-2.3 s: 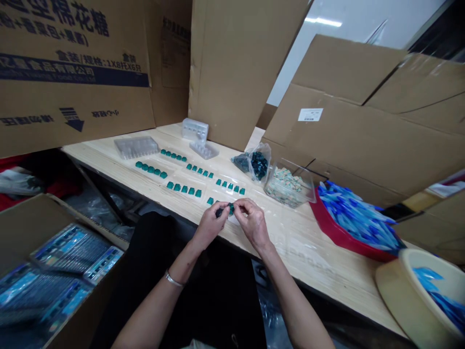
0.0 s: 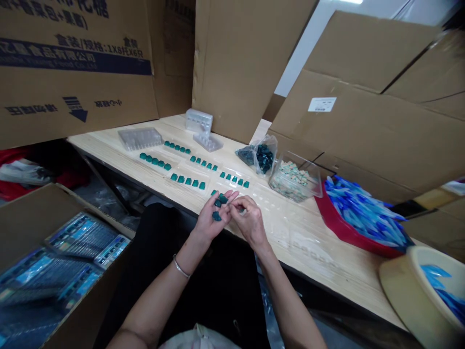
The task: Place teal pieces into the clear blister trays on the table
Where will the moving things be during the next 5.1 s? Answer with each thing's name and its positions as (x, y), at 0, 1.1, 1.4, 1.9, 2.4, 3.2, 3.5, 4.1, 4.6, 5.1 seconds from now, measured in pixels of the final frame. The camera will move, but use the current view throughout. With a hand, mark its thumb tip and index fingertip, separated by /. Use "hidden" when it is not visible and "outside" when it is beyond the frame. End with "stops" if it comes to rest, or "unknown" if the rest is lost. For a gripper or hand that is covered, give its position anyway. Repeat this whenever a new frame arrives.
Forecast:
teal plastic piece: (223, 199) (247, 215) (258, 218) (266, 212) (264, 217) (259, 190) stops
teal plastic piece: (218, 203) (244, 218) (254, 221) (249, 221) hidden hidden hidden (236, 206) (249, 201) (252, 203)
teal plastic piece: (217, 216) (234, 228) (247, 233) (244, 233) hidden hidden (233, 223) (233, 220) (235, 223) (238, 225)
left hand: (222, 193)/(232, 190) (247, 211)/(252, 205) (258, 210)/(268, 208) (257, 207)/(263, 209) (268, 221)/(267, 224) (252, 206)/(255, 205) (243, 198)/(248, 200) (230, 193)/(242, 200) (249, 202)/(254, 201) (251, 205)/(258, 205)
right hand: (232, 205)/(230, 207) outside (285, 233)/(281, 222) (269, 217)/(265, 206) (270, 220)/(263, 214) (261, 189)/(257, 188) (258, 191)/(253, 193) (239, 209)/(233, 205) (252, 203)/(247, 198) (256, 207)/(252, 202)

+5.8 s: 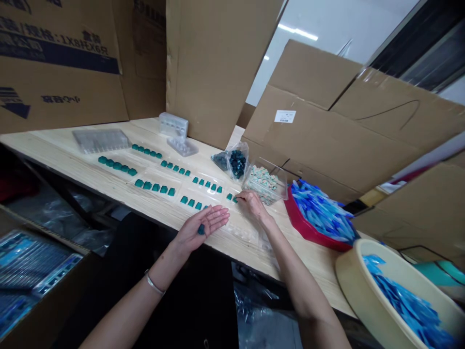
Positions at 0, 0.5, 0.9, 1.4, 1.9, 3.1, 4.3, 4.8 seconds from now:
teal plastic piece: (201, 230) (199, 224) (199, 224) (202, 225) (202, 226) (218, 215) (241, 201) (240, 203)
left hand: (213, 208)/(222, 207) (201, 202)/(214, 201) (201, 201)/(213, 201) (202, 200)/(215, 202) (198, 199)/(216, 202) (219, 214)/(217, 210) (219, 220)/(220, 220) (223, 216)/(223, 214)
right hand: (237, 198)/(233, 199) (211, 219)/(208, 213) (203, 224)/(201, 221) (205, 225)/(205, 221) (204, 226)/(206, 222) (223, 218)/(220, 212) (244, 201)/(240, 200) (241, 204)/(239, 202)

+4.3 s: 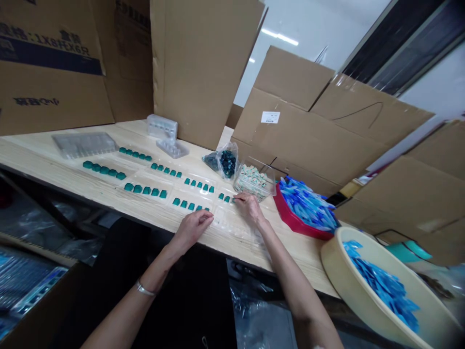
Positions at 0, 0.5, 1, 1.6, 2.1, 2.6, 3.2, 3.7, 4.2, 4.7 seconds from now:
handful of teal pieces: hidden hidden hidden hidden hidden (230, 153) (235, 159) (217, 160) (215, 176) (226, 194)
left hand: (212, 219)/(214, 219) (216, 215)/(216, 213) (238, 164)/(237, 162) (231, 175)/(235, 166) (233, 164)/(234, 163) (236, 156)/(234, 155) (242, 154)/(240, 155) (221, 156)/(220, 155) (221, 172)/(222, 172) (234, 197)/(235, 196)
right hand: (236, 200)/(232, 199) (233, 203)/(231, 201) (274, 239)/(271, 229) (271, 246)/(268, 233) (268, 247)/(264, 237) unknown

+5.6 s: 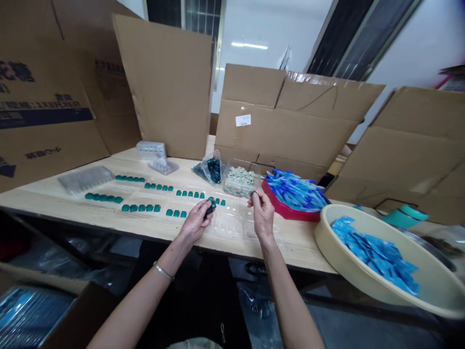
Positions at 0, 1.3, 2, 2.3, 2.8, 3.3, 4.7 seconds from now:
handful of teal pieces: (210, 207) (226, 221) (218, 217) (214, 217) (212, 215) (214, 214) (220, 217)
teal plastic piece: hidden (234, 219) (230, 201) stops
teal plastic piece: hidden hidden hidden hidden hidden (220, 210) (232, 206)
left hand: (215, 202)/(214, 204) (234, 220)/(233, 222) (220, 214)/(220, 218) (217, 212)/(218, 216) (219, 212)/(219, 215) (224, 214)/(222, 215) (227, 218)/(222, 222)
right hand: (252, 195)/(249, 194) (239, 224)/(235, 219) (230, 200)/(228, 201) (227, 203)/(227, 204) (225, 203)/(224, 202) (225, 210)/(224, 208) (241, 204)/(241, 204)

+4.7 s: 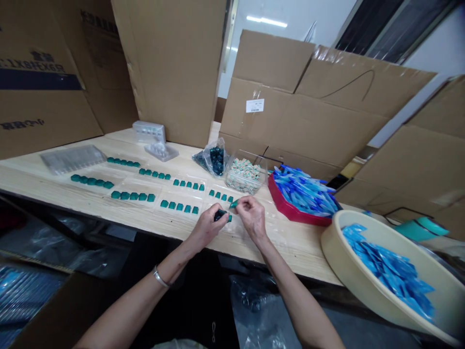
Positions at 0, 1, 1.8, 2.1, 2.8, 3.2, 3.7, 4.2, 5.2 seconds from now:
handful of teal pieces: (221, 215) (223, 210) (220, 213) (220, 213) (215, 206) (218, 207) (222, 211) (221, 211) (220, 219)
teal plastic piece: (235, 204) (235, 210) (244, 201) (238, 200) hidden hidden (238, 201) stops
teal plastic piece: hidden hidden hidden hidden (226, 206) (233, 205) (235, 208) (232, 213) (248, 205)
left hand: (228, 217)/(222, 221) (232, 209)/(233, 210) (229, 210)/(227, 214) (226, 209)/(225, 213) (224, 203)/(225, 202) (230, 207)/(228, 205) (232, 211)/(232, 209) (230, 213)/(229, 211) (231, 213)/(230, 219)
right hand: (246, 201)/(245, 202) (239, 215)/(236, 206) (245, 200)/(242, 200) (238, 199)/(235, 201) (230, 209)/(228, 204) (236, 208)/(235, 202) (236, 213)/(236, 206) (236, 218)/(232, 210) (248, 203)/(245, 206)

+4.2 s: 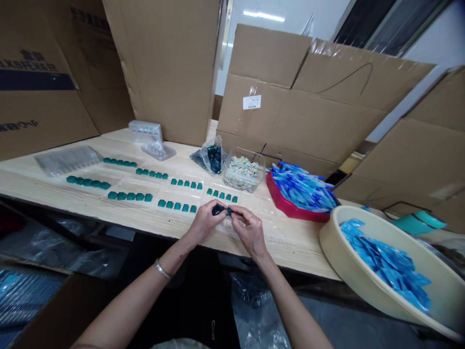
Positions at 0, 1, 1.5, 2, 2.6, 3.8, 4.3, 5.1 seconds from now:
handful of teal pieces: (218, 209) (217, 218) (219, 217) (223, 216) (226, 216) (231, 213) (231, 228) (226, 208)
teal plastic piece: (230, 211) (246, 203) hidden hidden hidden hidden hidden hidden
teal plastic piece: hidden hidden hidden hidden (229, 207) (241, 207) (246, 207) (240, 210)
left hand: (227, 211)/(227, 209) (228, 211)/(227, 217) (223, 201)/(231, 209) (225, 199)/(234, 209) (236, 209)/(237, 213) (241, 212)/(238, 218) (243, 217)/(241, 221) (239, 208)/(237, 213)
right hand: (233, 216)/(229, 208) (246, 201)/(243, 204) (238, 206)/(234, 201) (232, 212)/(228, 206) (239, 207)/(233, 200) (247, 206)/(247, 202) (253, 206)/(253, 202) (246, 210)/(246, 206)

